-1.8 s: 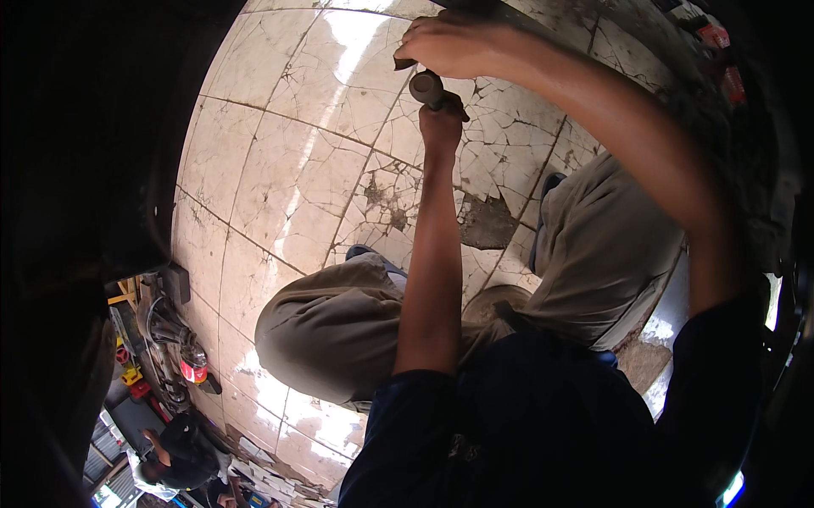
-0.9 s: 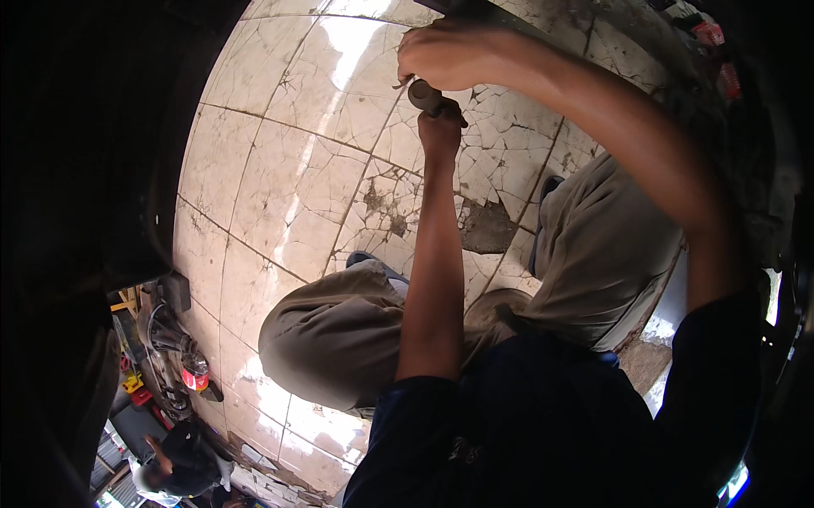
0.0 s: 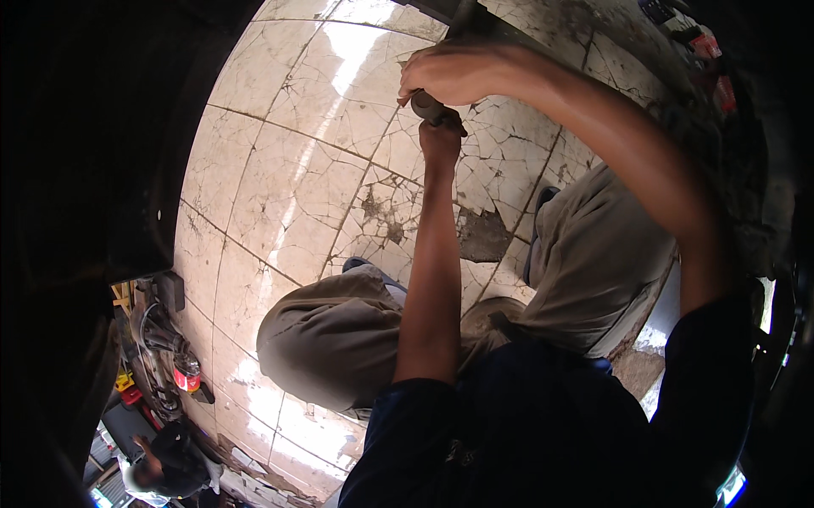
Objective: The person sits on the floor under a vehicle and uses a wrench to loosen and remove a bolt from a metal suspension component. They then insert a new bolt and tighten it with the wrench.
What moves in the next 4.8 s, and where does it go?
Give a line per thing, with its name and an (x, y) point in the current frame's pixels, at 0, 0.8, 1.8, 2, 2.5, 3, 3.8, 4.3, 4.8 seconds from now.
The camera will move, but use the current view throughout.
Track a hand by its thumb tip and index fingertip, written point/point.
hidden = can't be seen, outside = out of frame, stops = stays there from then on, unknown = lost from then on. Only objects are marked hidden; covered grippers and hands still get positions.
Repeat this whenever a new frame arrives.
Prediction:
small piece of brown sandpaper: (404, 99) (406, 73) (395, 100) (402, 86) (408, 70) (406, 74) (398, 100) (393, 87) (391, 101)
right hand: (438, 83)/(407, 91) (437, 67)/(401, 72) (429, 80)/(403, 87) (433, 73)/(405, 82) (437, 62)/(405, 69) (442, 60)/(408, 69) (420, 97)/(416, 95) (412, 89)/(409, 88) (410, 99)/(404, 98)

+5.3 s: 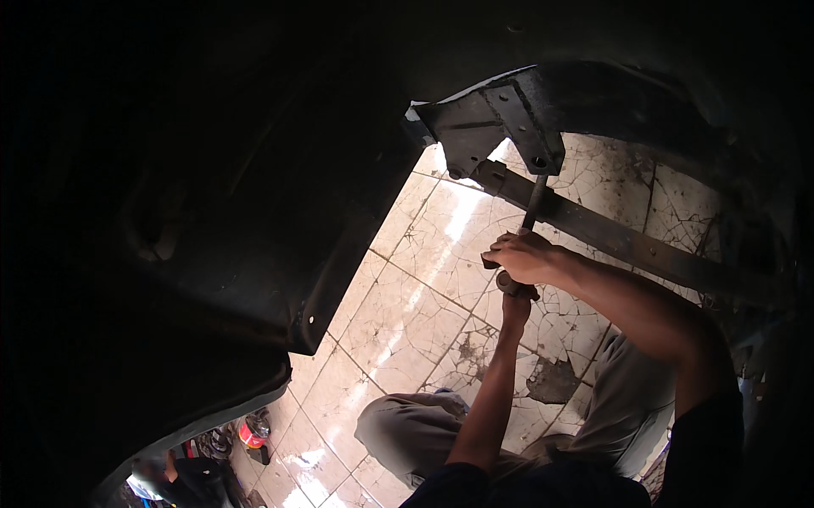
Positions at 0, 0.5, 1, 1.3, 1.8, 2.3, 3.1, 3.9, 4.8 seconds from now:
small piece of brown sandpaper: (490, 263) (494, 264) (499, 254) (499, 261) (495, 254) (497, 253) (495, 256) (491, 252) (496, 244)
right hand: (505, 263)/(490, 256) (509, 264)/(499, 257) (516, 259)/(501, 247) (509, 262)/(502, 256) (509, 259)/(504, 254) (509, 260)/(504, 253) (510, 261)/(501, 252) (509, 260)/(507, 256) (518, 255)/(510, 248)

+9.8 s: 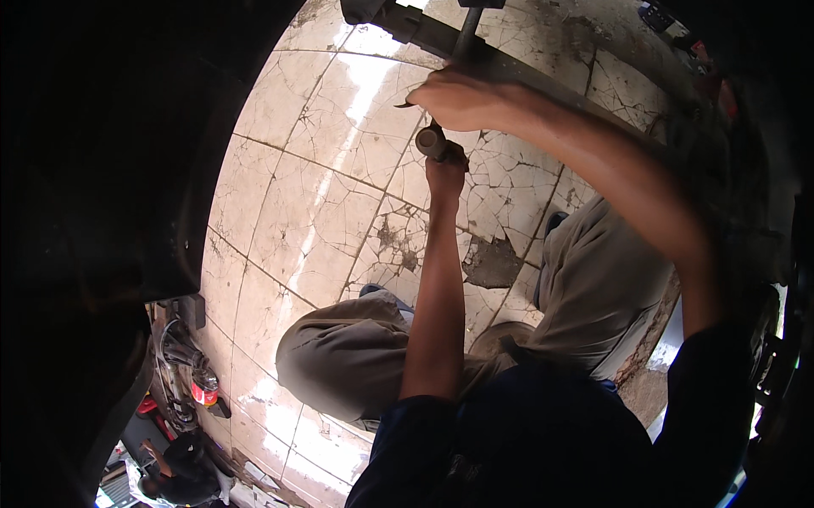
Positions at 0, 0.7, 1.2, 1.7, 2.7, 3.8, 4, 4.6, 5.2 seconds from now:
small piece of brown sandpaper: (404, 104) (409, 97) (403, 107) (406, 109) (403, 108) (398, 118) (399, 119) (393, 106) (403, 139)
left hand: (450, 155)/(461, 158) (450, 152)/(460, 156) (453, 149)/(461, 157) (456, 146)/(462, 157) (453, 150)/(458, 153) (449, 150)/(455, 156) (450, 151)/(458, 157) (405, 195)/(395, 169) (405, 174)/(395, 128)
right hand: (435, 102)/(425, 103) (437, 103)/(426, 103) (437, 109)/(428, 110) (430, 117)/(428, 115) (428, 118)/(424, 116) (428, 115)/(414, 113) (435, 114)/(415, 114) (426, 105)/(399, 105) (428, 148)/(426, 147)

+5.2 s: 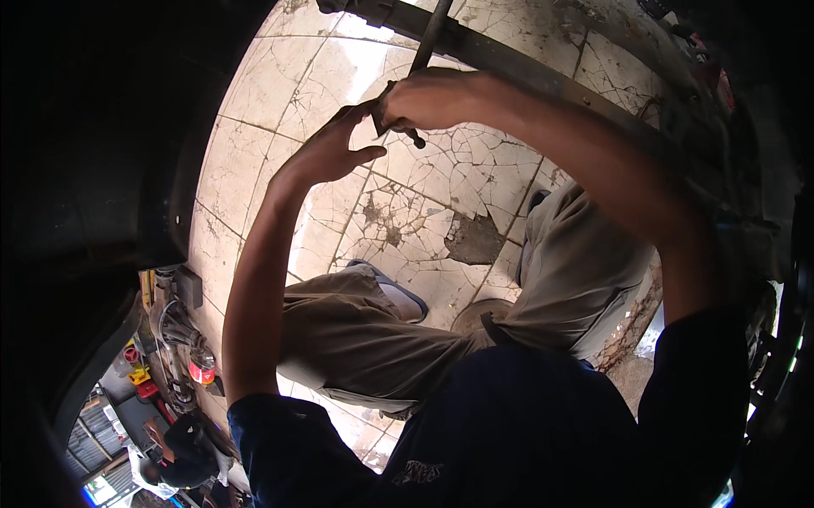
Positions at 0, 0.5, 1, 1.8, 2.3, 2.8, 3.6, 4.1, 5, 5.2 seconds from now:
small piece of brown sandpaper: (380, 117) (381, 108) (387, 113) (391, 111) (390, 103) (399, 111) (399, 132) (389, 111) (394, 117) (402, 124)
left hand: (382, 150)/(374, 107) (383, 118)/(387, 117) (387, 118)/(391, 112) (382, 110)/(391, 110) (381, 110)/(398, 102) (391, 110)/(409, 105) (397, 122)/(412, 117) (386, 112)/(404, 110) (390, 112)/(406, 112) (397, 113)/(414, 118)
right hand: (404, 125)/(403, 124) (402, 120)/(378, 99) (426, 125)/(373, 90) (423, 127)/(382, 88) (426, 127)/(357, 74) (428, 121)/(364, 73) (422, 122)/(370, 78) (422, 124)/(376, 72) (427, 130)/(393, 72) (428, 131)/(393, 73)

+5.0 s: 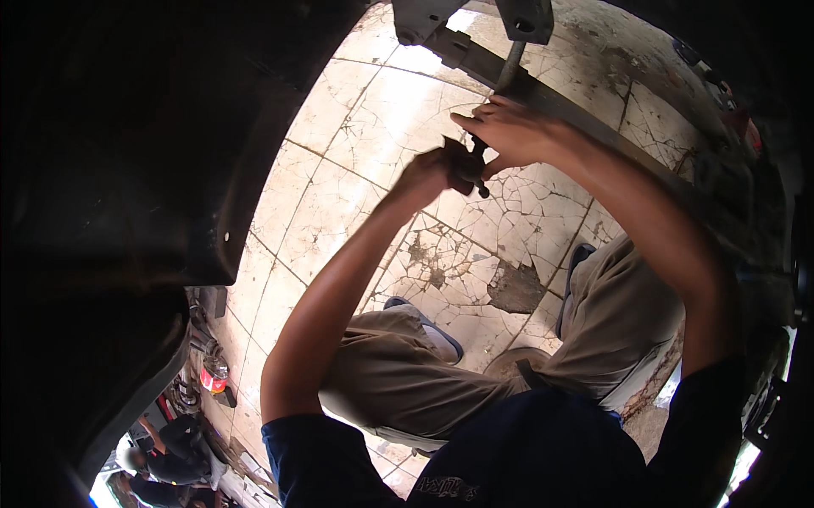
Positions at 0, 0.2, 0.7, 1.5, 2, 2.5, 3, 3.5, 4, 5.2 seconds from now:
left hand: (456, 157)/(471, 159) (463, 158)/(477, 165) (457, 170)/(468, 152) (463, 191)/(477, 150) (458, 211)/(481, 172) (455, 209)/(472, 170) (441, 205)/(457, 164) (452, 201)/(469, 162) (450, 198)/(465, 160) (468, 197)/(482, 169)
right hand: (489, 179)/(460, 115) (489, 179)/(459, 116) (487, 185)/(457, 115) (512, 154)/(474, 106) (498, 137)/(476, 123) (480, 138)/(478, 138) (480, 135)/(473, 132) (489, 136)/(478, 133) (493, 137)/(475, 131) (510, 133)/(474, 124)

